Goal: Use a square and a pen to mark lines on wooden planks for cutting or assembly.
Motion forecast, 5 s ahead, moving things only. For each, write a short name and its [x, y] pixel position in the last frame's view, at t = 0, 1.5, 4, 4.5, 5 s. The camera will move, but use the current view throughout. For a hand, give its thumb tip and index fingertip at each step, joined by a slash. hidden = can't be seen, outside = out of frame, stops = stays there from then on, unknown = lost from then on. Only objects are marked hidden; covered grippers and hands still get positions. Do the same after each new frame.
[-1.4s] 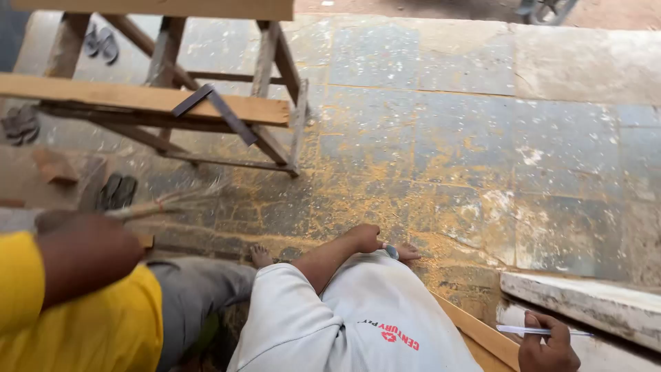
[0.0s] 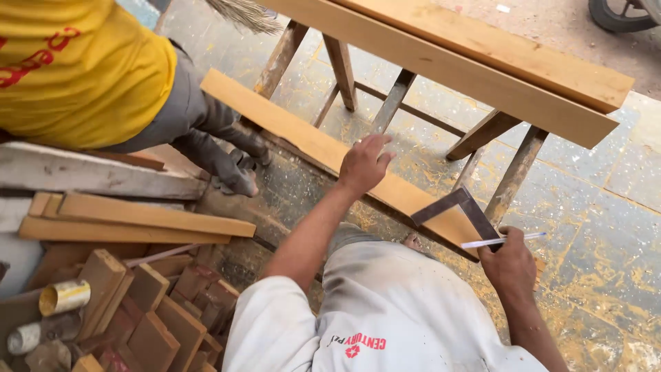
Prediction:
dark metal try square: [464, 204] [529, 269] [544, 301] [549, 289] [555, 276]
white pen: [502, 240] [506, 322] hidden hidden hidden
wooden plank with dark knot: [336, 157] [336, 157] [366, 126] [364, 132] [366, 125]
wooden plank with marked lines: [444, 64] [409, 92] [366, 91] stops
left hand: [392, 153]/[389, 139] [394, 98]/[406, 79] [351, 136]/[360, 112] [353, 135]/[365, 122] [361, 123]/[360, 121]
right hand: [477, 242]/[505, 232] [501, 312]/[510, 326] [576, 278]/[575, 274] unknown

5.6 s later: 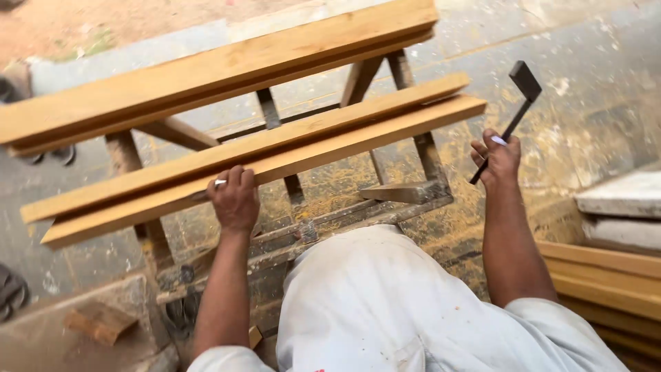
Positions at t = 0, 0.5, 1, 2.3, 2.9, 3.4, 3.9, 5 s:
dark metal try square: [518, 112] [538, 170] [509, 179] [517, 186] [533, 144] [523, 124] [544, 135] hidden
white pen: [499, 141] [532, 170] hidden [496, 212] [515, 173] [511, 151] [531, 156] hidden
wooden plank with dark knot: [274, 167] [306, 146] [270, 162] [295, 155] [296, 159] [310, 160] [330, 158] [307, 156]
wooden plank with marked lines: [258, 145] [258, 145] [258, 145] [289, 140] [293, 147] [304, 149] [322, 146] [301, 143]
plain wooden plank: [222, 70] [222, 70] [222, 70] [222, 70] [222, 70] [222, 70] [222, 70] [252, 80]
left hand: [251, 179]/[250, 174] [249, 166]/[255, 158] [256, 150]/[256, 151] [307, 162]/[275, 129] [306, 173]/[285, 139] [306, 178]/[283, 145] [329, 176]/[300, 142] [291, 104]/[280, 74]
right hand: [487, 130]/[500, 133] [517, 165]/[530, 165] [512, 150]/[511, 145] [485, 201]/[494, 202] [504, 169]/[516, 172] [501, 151]/[513, 148] [517, 156]/[525, 156] unknown

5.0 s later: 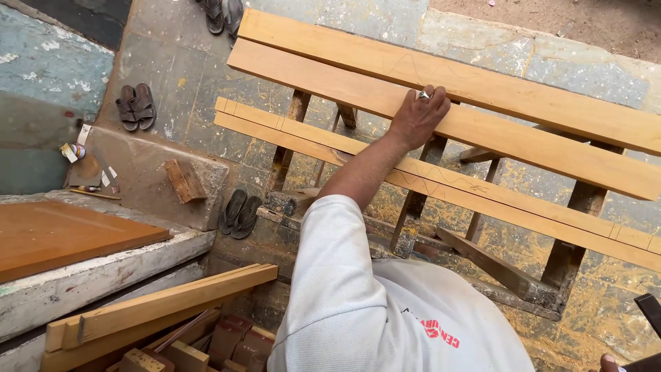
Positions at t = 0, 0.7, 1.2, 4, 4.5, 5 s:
plain wooden plank: [439, 117] [428, 146] [429, 142] [404, 145] [406, 147] [401, 154]
left hand: [431, 129]/[444, 99] [399, 143]/[405, 131] [452, 166]/[450, 129] [425, 161]/[431, 140] [425, 161]/[425, 140] [417, 176]/[412, 149]

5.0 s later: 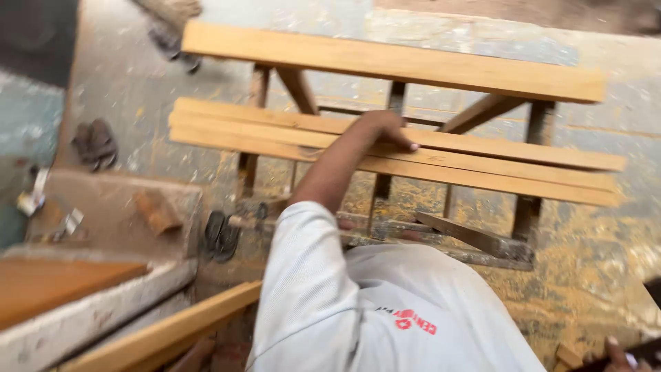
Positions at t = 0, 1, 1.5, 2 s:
dark metal try square: hidden [649, 330] [644, 338] [640, 345]
plain wooden plank: [395, 134] [392, 135] [377, 132] [382, 161]
plain wooden plank: [393, 62] [393, 62] [393, 62] [378, 82]
left hand: [414, 153]/[404, 128] [414, 148]/[396, 133] [405, 140]/[383, 127] [397, 96]/[406, 67]

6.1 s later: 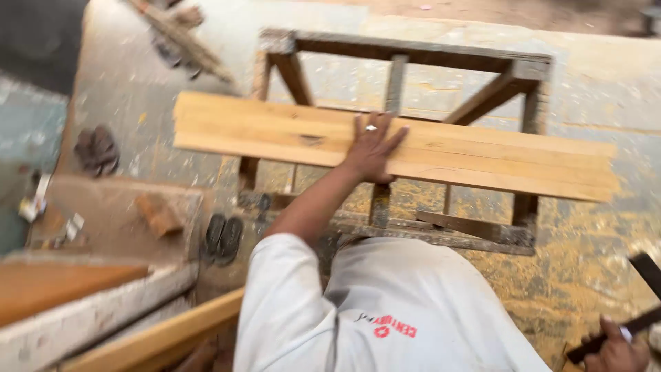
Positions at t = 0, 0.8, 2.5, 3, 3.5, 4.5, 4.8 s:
dark metal try square: [640, 320] [616, 251] outside outside outside outside outside
white pen: [626, 334] [589, 273] outside outside outside outside outside
plain wooden plank: [390, 168] [328, 73] stops
left hand: [390, 180]/[404, 126] [379, 182]/[393, 128] [440, 244]/[433, 238] outside outside [362, 348]/[349, 337] [285, 357]/[275, 354]
right hand: [599, 316]/[609, 326] [579, 261]/[592, 266] outside outside outside outside outside

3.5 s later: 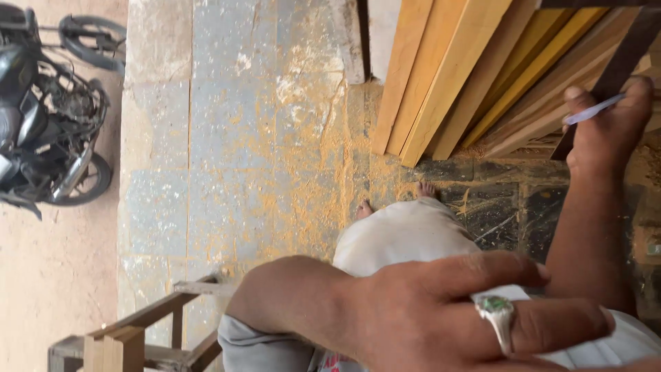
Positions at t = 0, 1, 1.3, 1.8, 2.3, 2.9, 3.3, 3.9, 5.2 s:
dark metal try square: [625, 57] [259, 261] outside outside outside outside outside outside outside
white pen: [593, 110] [328, 278] outside outside outside outside outside outside outside
left hand: [518, 319]/[592, 335] outside outside outside outside outside outside outside outside
right hand: [570, 92]/[599, 92] [308, 287]/[311, 275] outside outside outside outside outside outside outside

